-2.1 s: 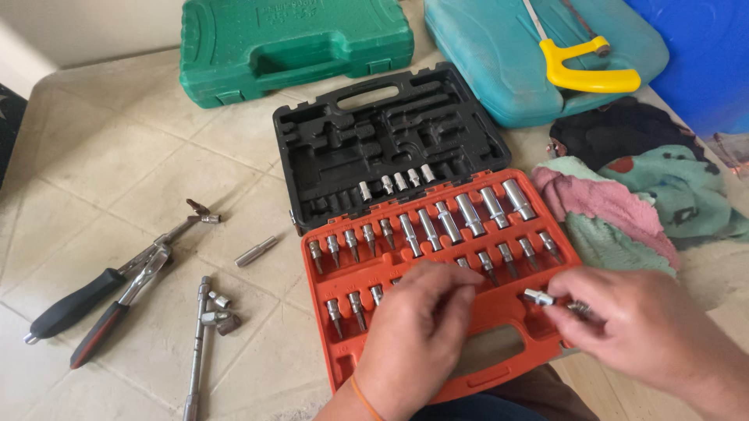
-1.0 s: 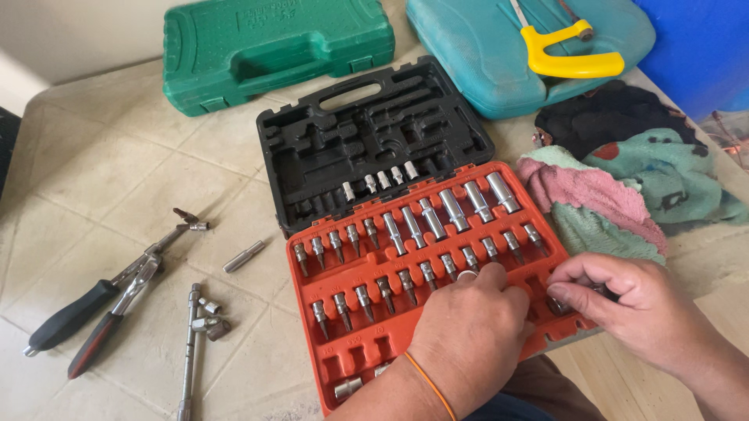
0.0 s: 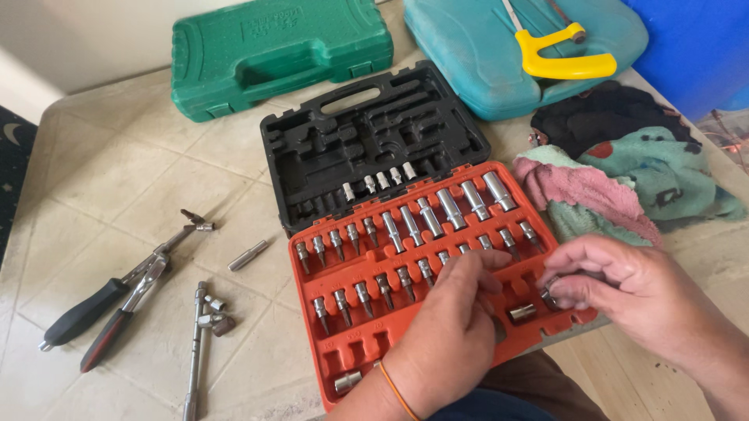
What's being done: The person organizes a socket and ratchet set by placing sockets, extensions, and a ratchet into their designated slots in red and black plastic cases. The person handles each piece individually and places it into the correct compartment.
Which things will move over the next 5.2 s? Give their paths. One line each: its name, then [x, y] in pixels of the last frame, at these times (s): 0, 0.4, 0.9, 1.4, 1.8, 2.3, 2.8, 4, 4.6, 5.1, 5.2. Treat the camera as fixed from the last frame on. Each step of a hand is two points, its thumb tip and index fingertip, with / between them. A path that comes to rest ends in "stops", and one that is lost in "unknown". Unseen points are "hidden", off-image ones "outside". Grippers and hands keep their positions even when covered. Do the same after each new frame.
chrome bit socket: [548, 290] [542, 301] [533, 299] hidden hidden hidden hidden [529, 293] stops
chrome bit socket: hidden hidden hidden hidden hidden hidden hidden [508, 248] [561, 283] [552, 269] [553, 270]
left hand: [476, 308]/[505, 264] [458, 286]/[478, 256] [463, 292]/[472, 254] [483, 298]/[465, 256] [471, 282]/[447, 255] [289, 284]/[285, 276] [187, 351]/[183, 327] [376, 300]/[382, 301] [504, 289]/[499, 293] [485, 280]/[483, 285] [480, 279]/[480, 283]
right hand: [563, 286]/[554, 269] [523, 290]/[532, 270] [516, 290]/[546, 264] [509, 288]/[503, 272] [487, 297]/[468, 267] [383, 310]/[362, 288] [245, 325]/[250, 325] [533, 236]/[514, 233] [544, 273]/[545, 267] [544, 281]/[562, 270] [545, 282]/[562, 269]

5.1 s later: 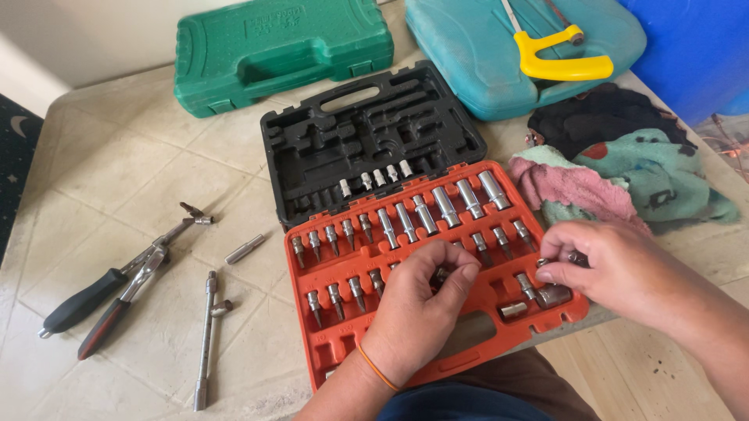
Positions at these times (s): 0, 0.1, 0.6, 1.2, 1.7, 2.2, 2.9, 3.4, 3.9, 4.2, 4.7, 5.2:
chrome bit socket: [543, 262] [544, 263] [497, 283] [526, 290] [517, 286] stops
small chrome socket: hidden hidden hidden hidden hidden hidden [370, 276] [355, 316] [339, 359] [326, 346] [334, 364] [330, 365]
chrome bit socket: hidden hidden hidden hidden hidden hidden hidden [387, 318] [389, 333] [386, 307] [384, 297] [379, 302]
left hand: [474, 269]/[473, 275] [469, 268]/[470, 273] [465, 269]/[463, 273] [472, 285]/[467, 281] [468, 289]/[464, 284] [467, 289]/[463, 284] [363, 282]/[378, 262] [311, 337]/[319, 330] [325, 355]/[326, 344] [310, 339]/[311, 332] [319, 354]/[321, 349] [325, 347]/[322, 347]
right hand: [536, 274]/[554, 263] [537, 274]/[554, 262] [492, 285]/[495, 278] [502, 285]/[524, 270] [495, 278]/[516, 281] [500, 293]/[516, 269] [442, 286]/[420, 284] [379, 327]/[372, 316] [372, 325]/[379, 320] [386, 295]/[380, 289] [378, 288]/[364, 293] [378, 306]/[360, 315]

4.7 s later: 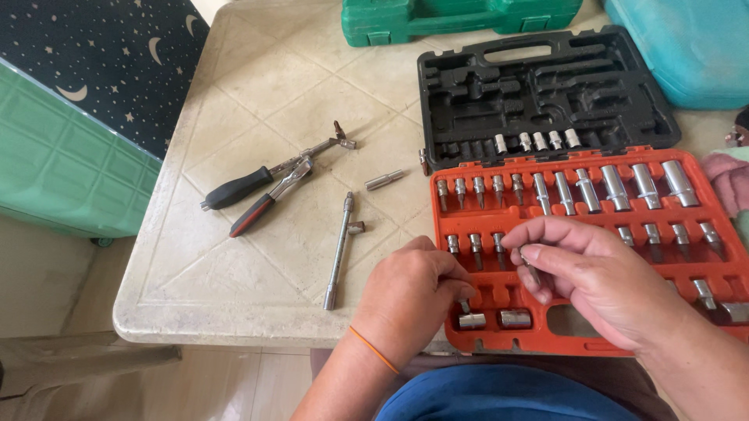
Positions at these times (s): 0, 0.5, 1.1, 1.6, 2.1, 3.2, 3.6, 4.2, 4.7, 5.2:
small chrome socket: [465, 306] [461, 306] [464, 302] [461, 303] [458, 305] [605, 193] [623, 120] [616, 117] [609, 115] [494, 147]
left hand: [463, 291]/[464, 287] [471, 287]/[466, 286] [448, 281]/[452, 266] [441, 296]/[446, 276] [442, 295]/[443, 279] [462, 259]/[460, 233] [605, 262]/[612, 234] [568, 211]/[578, 201] stops
right hand: [532, 247]/[511, 248] [523, 266]/[500, 269] [461, 291]/[468, 276] [448, 307]/[471, 299] [448, 295]/[464, 288] [611, 196]/[599, 178] [621, 121]/[625, 107] [610, 127]/[614, 119] [613, 111]/[606, 97] [490, 134]/[485, 129]

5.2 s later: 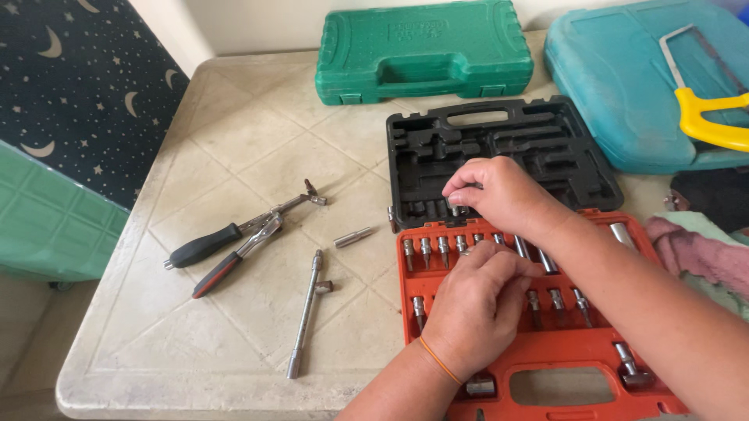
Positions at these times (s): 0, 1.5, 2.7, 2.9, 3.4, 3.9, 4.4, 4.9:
short chrome extension bar: [353, 236] [355, 244] [556, 184] [514, 177] [521, 207] [548, 334] [477, 363] [456, 375]
left hand: [521, 284]/[532, 274] [348, 255]/[344, 245] [433, 187]/[421, 158] [391, 192]/[374, 162] [403, 199]/[403, 177] [413, 203]/[422, 196] stops
right hand: [451, 199]/[447, 194] [443, 233]/[415, 229] [574, 185]/[565, 174] [529, 178]/[526, 168] [538, 202]/[530, 198] [565, 327]/[555, 317] [494, 356]/[493, 356] [469, 368]/[473, 369]

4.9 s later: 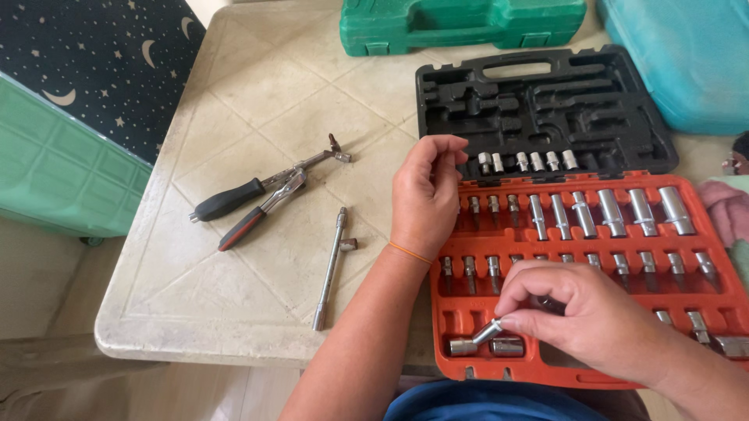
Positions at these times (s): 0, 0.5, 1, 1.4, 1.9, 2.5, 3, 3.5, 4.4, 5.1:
short chrome extension bar: [490, 330] [492, 331] [561, 230] [636, 190] [691, 189] [663, 193] [661, 144] [622, 111] hidden [601, 122]
left hand: [450, 156]/[461, 145] [434, 146]/[440, 136] [410, 143]/[414, 132] [413, 141]/[417, 132] [458, 155]/[468, 150] [464, 157]/[476, 151] [462, 156]/[474, 149] [449, 141]/[455, 136] [456, 149]/[466, 140] [312, 205]/[312, 190]
right hand: [505, 324]/[508, 325] [502, 318]/[497, 315] [602, 233]/[587, 223] [686, 195]/[672, 185] [730, 196]/[722, 184] [664, 211]/[673, 209] [685, 142]/[692, 139] [641, 110]/[651, 103] [517, 155]/[511, 154] [341, 158]/[345, 141]

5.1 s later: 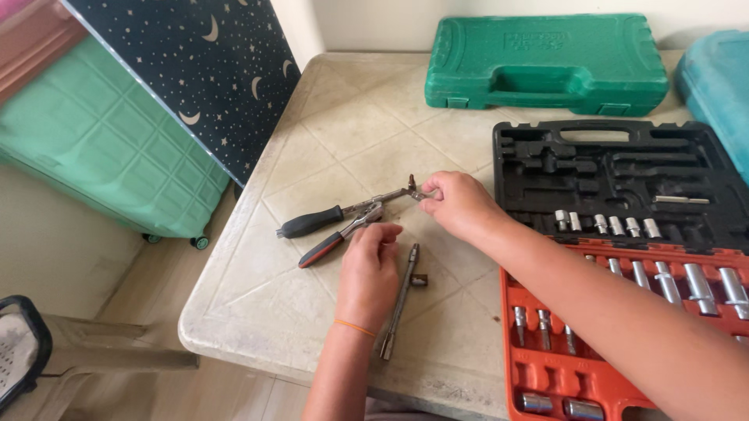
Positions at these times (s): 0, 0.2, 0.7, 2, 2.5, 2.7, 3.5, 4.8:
long flexible extension bar: [401, 301] [407, 283] [412, 282] hidden [483, 381] hidden hidden hidden
chrome socket with dark bit: [426, 194] [424, 197] [496, 222] [664, 287] [657, 270] [646, 268] [620, 280] [732, 241]
tarnished short socket: [419, 281] [422, 279] [430, 269] [582, 277] [553, 266] [560, 281] [578, 294] hidden
left hand: [395, 244]/[397, 229] [425, 284]/[422, 260] [441, 279]/[432, 265] [590, 288]/[585, 261] [554, 270]/[549, 261] [564, 284]/[561, 277] [582, 299]/[579, 290] [633, 208]/[633, 207]
right hand: [421, 203]/[425, 189] [416, 205]/[429, 197] [505, 231]/[506, 223] [678, 286]/[657, 274] [684, 263]/[660, 258] [672, 268]/[651, 261] [638, 286]/[623, 276] outside

